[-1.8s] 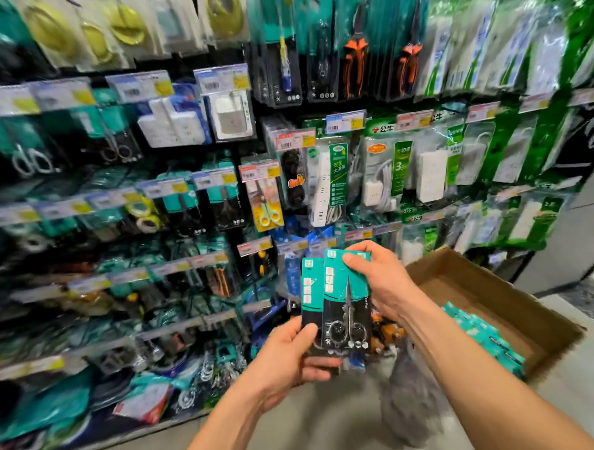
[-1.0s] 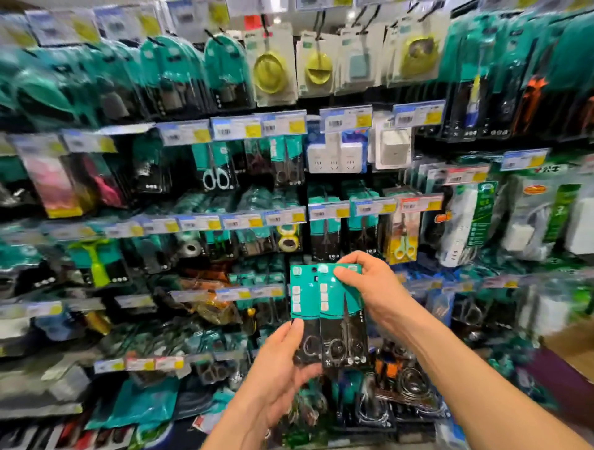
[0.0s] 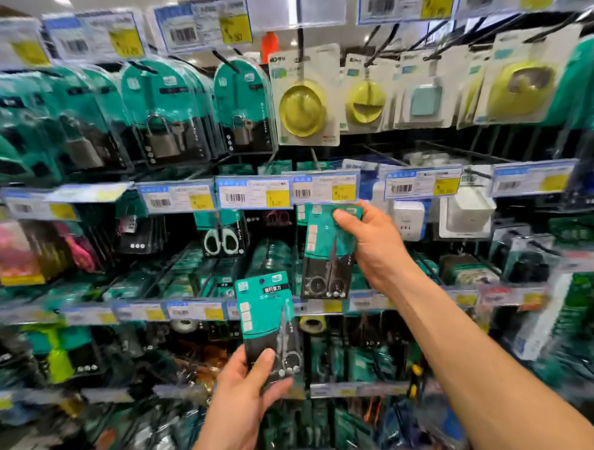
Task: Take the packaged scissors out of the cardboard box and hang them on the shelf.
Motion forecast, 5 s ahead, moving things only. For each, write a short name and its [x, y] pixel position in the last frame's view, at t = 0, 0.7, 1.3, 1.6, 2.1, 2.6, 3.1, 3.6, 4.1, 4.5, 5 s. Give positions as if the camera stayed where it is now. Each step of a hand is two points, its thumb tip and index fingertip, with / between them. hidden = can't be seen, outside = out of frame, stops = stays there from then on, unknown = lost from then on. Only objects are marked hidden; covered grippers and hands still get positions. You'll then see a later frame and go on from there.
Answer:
teal pack of silver scissors: [329, 252] [317, 237] [321, 229] stops
teal pack of silver scissors: [269, 327] [268, 335] [276, 312] [285, 294] [305, 300] [306, 297] [310, 292] [307, 291] [298, 285] [297, 291] [306, 290]
left hand: [271, 353]/[273, 337] [268, 363]/[271, 345] [275, 337]/[279, 323] [284, 318]/[288, 305] [301, 319]/[302, 304] [285, 310]/[303, 306] [289, 304]/[307, 300] [294, 308]/[311, 298] [280, 302]/[292, 297] [278, 306]/[291, 304] [284, 300]/[294, 300]
right hand: [332, 215]/[328, 206] [314, 192]/[317, 181] [334, 186]/[335, 196] [332, 192]/[343, 186] [328, 251]/[318, 246] [326, 258]/[320, 257] [327, 255]/[316, 250] [322, 271]/[316, 285] [322, 284]/[315, 275] [319, 289]/[318, 283] [328, 291]/[331, 285]

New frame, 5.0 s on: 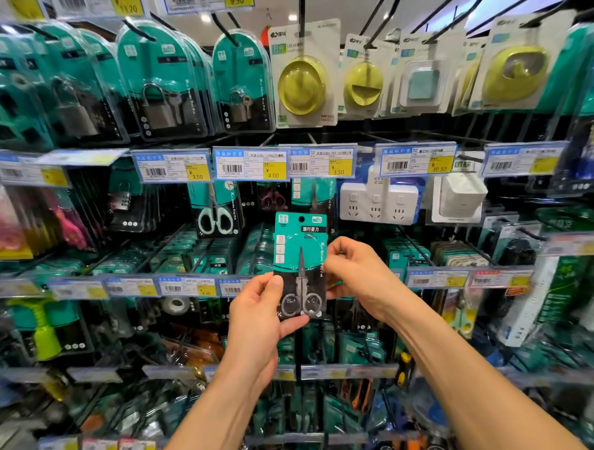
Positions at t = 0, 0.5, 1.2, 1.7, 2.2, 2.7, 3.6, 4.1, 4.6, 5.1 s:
teal pack of silver scissors: [300, 265] [301, 269] [299, 263] [293, 255] [293, 253] [317, 259] [315, 225] [316, 214] [311, 208] [315, 208]
left hand: [277, 274]/[287, 275] [278, 274]/[289, 275] [292, 273]/[289, 262] [289, 266]/[296, 261] [286, 261]/[300, 261] [295, 263]/[303, 275] [289, 257]/[296, 254] [289, 246]/[294, 239] [287, 245]/[289, 235] [307, 273]/[287, 271]
right hand: [322, 268]/[325, 261] [320, 283]/[322, 271] [317, 286]/[320, 284] [314, 290]/[320, 284] [319, 273]/[317, 284] [332, 229]/[326, 226] [315, 187]/[313, 176] [316, 174]/[321, 161] [311, 169]/[313, 157] [319, 170]/[310, 160]

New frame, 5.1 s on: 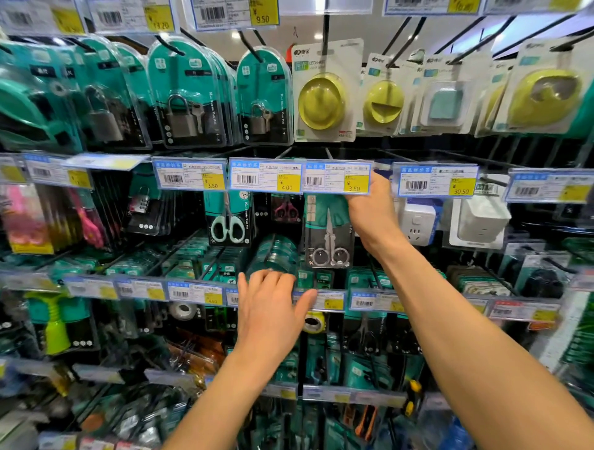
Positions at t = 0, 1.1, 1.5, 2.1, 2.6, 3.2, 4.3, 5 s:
left hand: [315, 289]/[295, 284] [312, 313]/[300, 288] [387, 389]/[368, 348] outside outside outside outside outside
right hand: [334, 185]/[325, 174] [336, 293]/[350, 261] [397, 378]/[403, 329] outside outside outside outside outside

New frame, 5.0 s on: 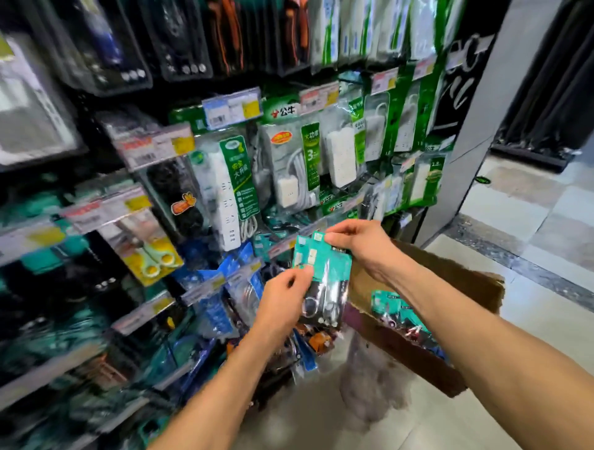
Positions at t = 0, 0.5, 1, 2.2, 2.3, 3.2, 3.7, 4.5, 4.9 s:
teal pack of silver scissors: [329, 280] [234, 375] outside hidden hidden hidden hidden hidden hidden
teal pack of upside-down silver scissors: [303, 264] [208, 349] outside outside outside outside outside outside outside
left hand: [311, 267]/[317, 286] [227, 340]/[237, 343] [46, 432]/[86, 415] outside outside outside outside outside outside
right hand: [323, 240]/[326, 237] [234, 279]/[243, 299] [78, 380]/[68, 408] outside outside outside outside outside outside

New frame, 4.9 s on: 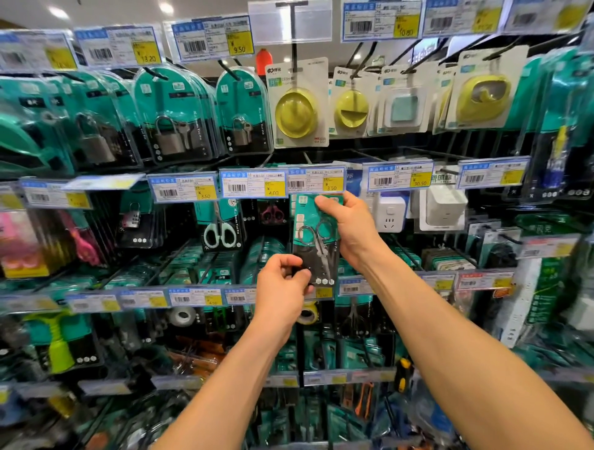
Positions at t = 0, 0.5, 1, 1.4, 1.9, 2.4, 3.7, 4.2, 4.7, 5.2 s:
teal pack of upside-down silver scissors: [315, 240] [312, 224] stops
left hand: [305, 271]/[301, 264] [303, 260]/[299, 249] [296, 253]/[293, 244] [295, 250]/[293, 243] [298, 253]/[295, 249] [354, 334]/[350, 297] outside outside outside outside
right hand: [314, 201]/[314, 196] [308, 189]/[313, 179] [311, 183]/[311, 177] [319, 186]/[319, 184] [326, 208]/[336, 195] [360, 340]/[364, 293] outside outside outside outside

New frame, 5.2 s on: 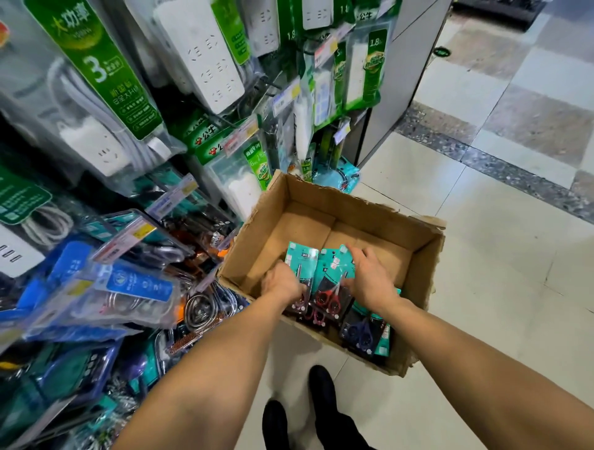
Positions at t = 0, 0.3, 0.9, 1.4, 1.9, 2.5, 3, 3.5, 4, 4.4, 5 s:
teal pack of red scissors: [332, 282] [342, 264] [320, 260] [196, 372] outside hidden hidden hidden hidden hidden hidden
teal pack of pink scissors: [299, 276] [293, 269] [257, 258] [69, 363] outside hidden hidden hidden hidden hidden hidden
left hand: [307, 287]/[288, 273] [293, 279]/[284, 274] [260, 261]/[259, 249] [74, 364]/[92, 344] outside unknown
right hand: [341, 282]/[349, 243] [348, 260]/[356, 230] [328, 236]/[330, 232] [170, 306]/[183, 303] outside unknown

